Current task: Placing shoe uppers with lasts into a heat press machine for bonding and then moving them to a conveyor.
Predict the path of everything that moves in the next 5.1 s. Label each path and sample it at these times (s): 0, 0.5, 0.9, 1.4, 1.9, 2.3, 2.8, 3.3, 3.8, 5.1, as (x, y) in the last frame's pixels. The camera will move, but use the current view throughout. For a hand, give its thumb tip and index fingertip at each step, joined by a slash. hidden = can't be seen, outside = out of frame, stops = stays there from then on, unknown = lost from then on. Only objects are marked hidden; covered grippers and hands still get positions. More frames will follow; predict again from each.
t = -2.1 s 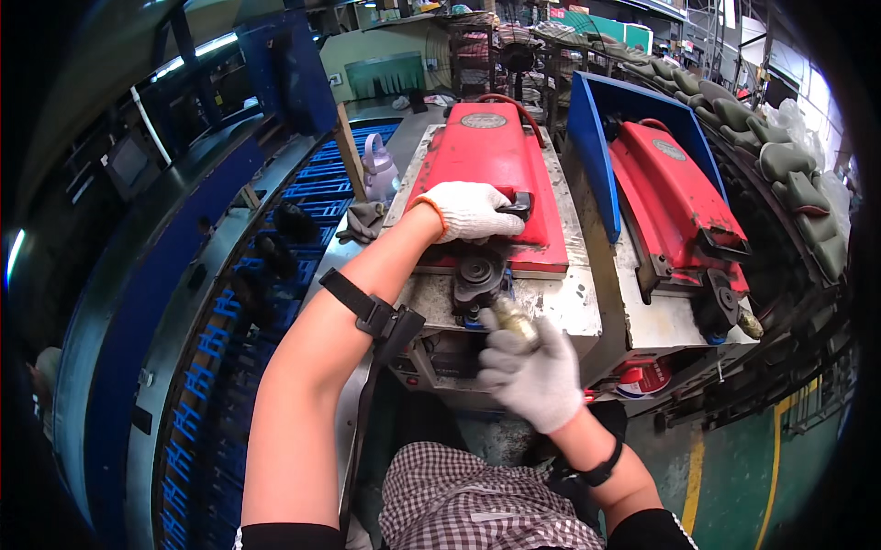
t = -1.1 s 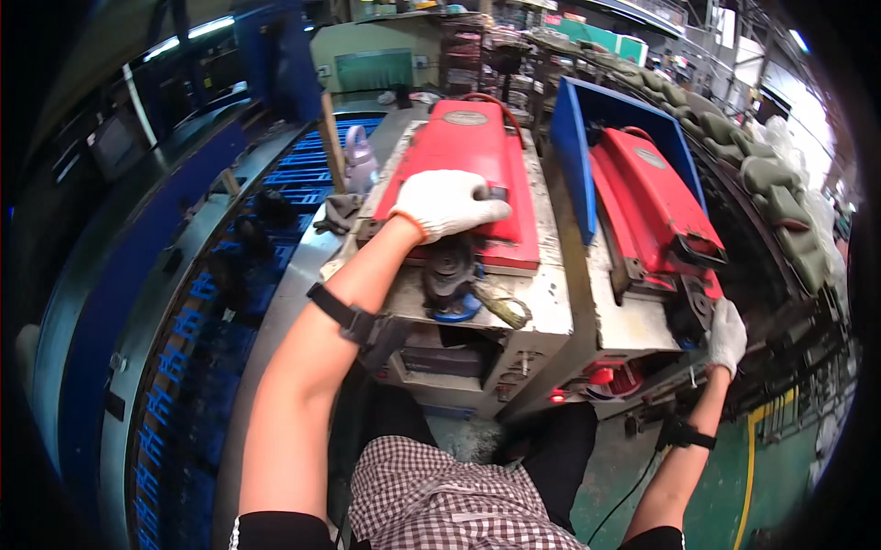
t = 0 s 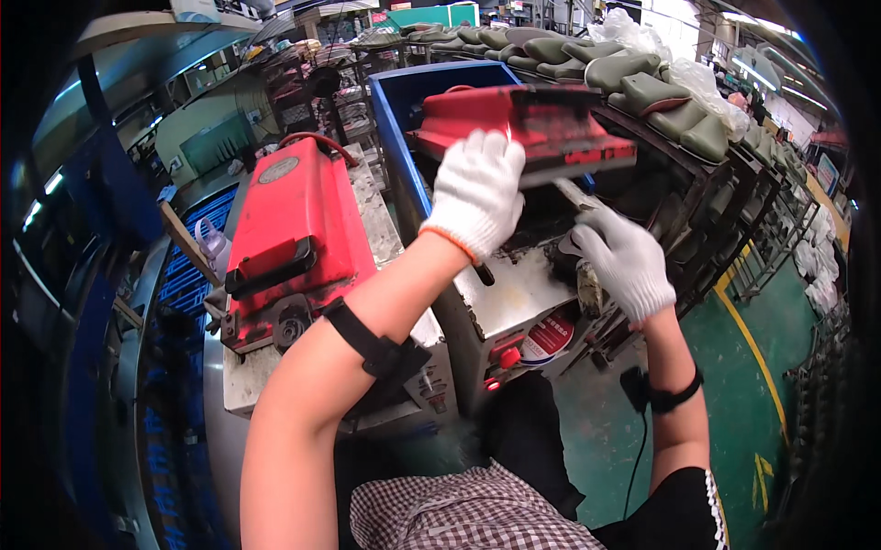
red press lid with black handle: (530, 131) (529, 47) (535, 42) (488, 62) stops
black leather shoe on last: hidden (477, 167) (518, 193) (430, 263) (294, 415) (298, 450) (296, 442) (296, 451) (202, 462) (165, 428)
left hand: (503, 191)/(504, 157) (469, 24)/outside (469, 24)/outside (325, 259)/(332, 231) (221, 444)/(255, 407) (242, 475)/(271, 451) (227, 494)/(261, 455) (241, 500)/(261, 461) (193, 467)/(192, 460) outside
right hand: (572, 232)/(575, 221) (494, 197)/(505, 167) (548, 160)/(536, 166) (528, 293)/(486, 251) (349, 418)/(319, 396) (326, 437)/(313, 444) (324, 439)/(297, 467) (325, 442)/(304, 474) (322, 456)/(296, 433) (394, 409)/(393, 396)

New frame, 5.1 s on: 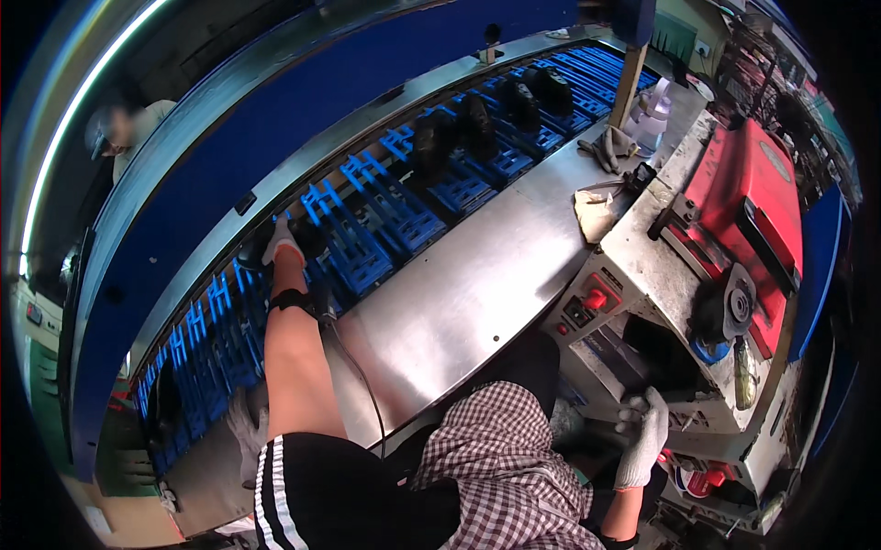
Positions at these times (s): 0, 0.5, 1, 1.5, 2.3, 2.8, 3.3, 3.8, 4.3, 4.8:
black leather shoe on last: (275, 245) (317, 254) (622, 312) (810, 427) (827, 361) (832, 385) hidden hidden hidden hidden
left hand: (279, 211)/(276, 256) (287, 267)/(299, 253) (530, 353)/(587, 290) (811, 415)/(826, 284) unknown
right hand: (656, 407)/(651, 390) (655, 406)/(644, 390) (608, 452)/(649, 360) (796, 480)/(819, 436) (811, 396)/(822, 368) unknown

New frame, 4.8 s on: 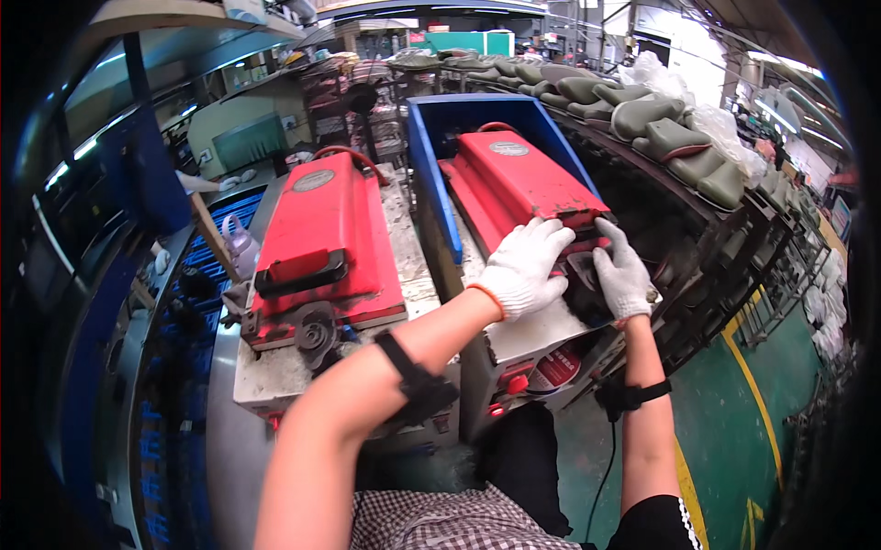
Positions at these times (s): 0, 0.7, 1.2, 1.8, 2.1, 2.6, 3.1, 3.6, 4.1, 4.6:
left hand: (554, 273)/(558, 231) (354, 281)/(335, 287) stops

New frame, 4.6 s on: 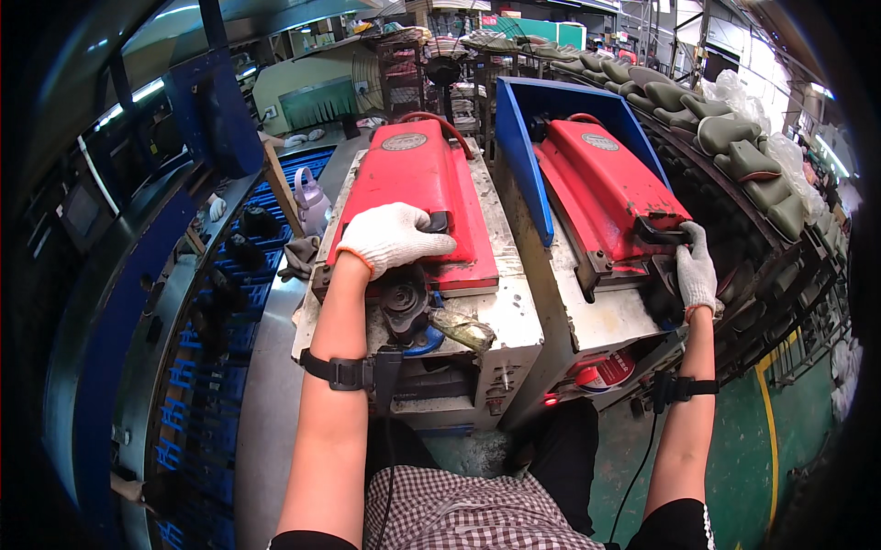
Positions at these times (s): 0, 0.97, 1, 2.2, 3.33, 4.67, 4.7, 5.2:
red press lid with black handle: (410, 188) (410, 188) (410, 188) (410, 188) (406, 190) (408, 119) (407, 111) (406, 86)
cam latch with taped handle: (425, 313) (425, 313) (425, 313) (425, 313) (430, 310) (388, 322) stops
black leather shoe on last: hidden hidden hidden hidden hidden (384, 218) (384, 218) (405, 206)
left hand: (448, 246)/(417, 248) (448, 247)/(417, 246) (449, 247)/(417, 246) (450, 246)/(418, 245) (452, 244)/(422, 240) (398, 110)/(383, 68) (394, 107)/(376, 68) (351, 92)/(349, 42)
right hand: (682, 246)/(685, 224) (682, 246)/(685, 223) (682, 246)/(685, 223) (682, 246)/(686, 224) (449, 316)/(435, 295) (422, 305)/(408, 287) (429, 283)/(416, 266) (396, 215)/(418, 193)

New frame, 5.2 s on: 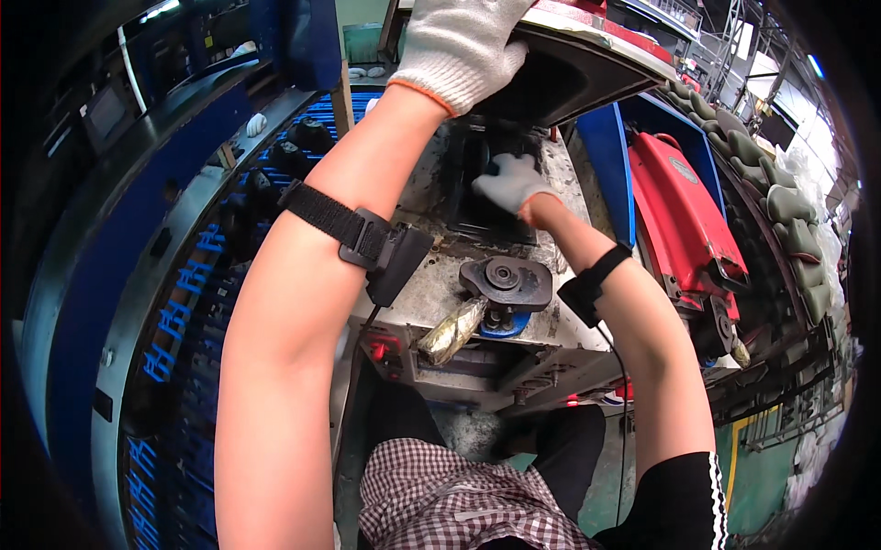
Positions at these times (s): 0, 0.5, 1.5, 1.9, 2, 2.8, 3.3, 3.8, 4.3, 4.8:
red press lid with black handle: (551, 52) (533, 58) (516, 61) stops
black leather shoe on last: (493, 172) (604, 225) (359, 339) (287, 381) (271, 372) (196, 297) (201, 293) (201, 293) (201, 293) hidden
black leather shoe on last: hidden hidden (142, 415) (142, 415) (142, 415) (142, 415) (143, 403) (141, 409) (190, 370) (454, 188)
left hand: (516, 35)/outside (533, 99)/(517, 21) (350, 373)/(346, 329) (268, 403)/(313, 358) (256, 383)/(284, 350) (213, 308)/(185, 302) (134, 364)/(145, 420) (139, 400)/(143, 399) (181, 407)/(190, 361) (396, 212)/(384, 171)
right hand: (481, 179)/(502, 162) (658, 254)/(621, 241) (420, 401)/(407, 358) (384, 428)/(367, 347) (428, 413)/(403, 356) (558, 312)/(557, 300) (567, 312)/(565, 296) (557, 313)/(557, 300) (545, 331)/(541, 310) (490, 194)/(491, 148)

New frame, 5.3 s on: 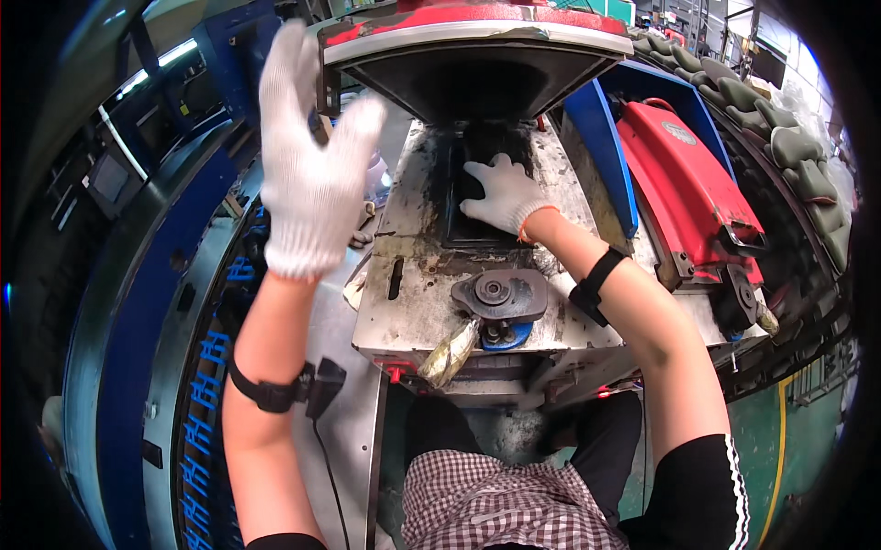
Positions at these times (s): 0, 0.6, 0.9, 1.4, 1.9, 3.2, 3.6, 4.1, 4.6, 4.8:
red press lid with black handle: (475, 58) (509, 57) (497, 153) (494, 164) (495, 166) (525, 146) stops
red press lid with black handle: (688, 181) (688, 181) (688, 181) (688, 181) (688, 181) (718, 186) (773, 125) (773, 118) (787, 129) (787, 129)
cam latch with taped handle: (479, 313) (479, 313) (479, 313) (481, 313) (527, 293) stops
cam latch with taped handle: (749, 302) (749, 302) (749, 302) (749, 302) (749, 302) (748, 318) stops
black leather shoe on last: hidden hidden hidden hidden hidden hidden (692, 209) (702, 204) (733, 274) (669, 296)
left hand: (385, 96)/(306, 23) outside (546, 120)/(506, 135) (553, 231)/(519, 245) (555, 233)/(519, 243) (705, 266)/(735, 234) (758, 108)/(762, 80) (754, 68)/(761, 47) (733, 133)/(689, 63) (582, 230)/(569, 196)
right hand: (473, 208)/(475, 167) (472, 214)/(480, 174) (524, 308)/(516, 290) (466, 372)/(427, 358) (618, 331)/(558, 322) (739, 353)/(746, 326) (723, 230)/(730, 205) (720, 185)/(716, 190) (772, 297)/(747, 261) (733, 344)/(699, 297)

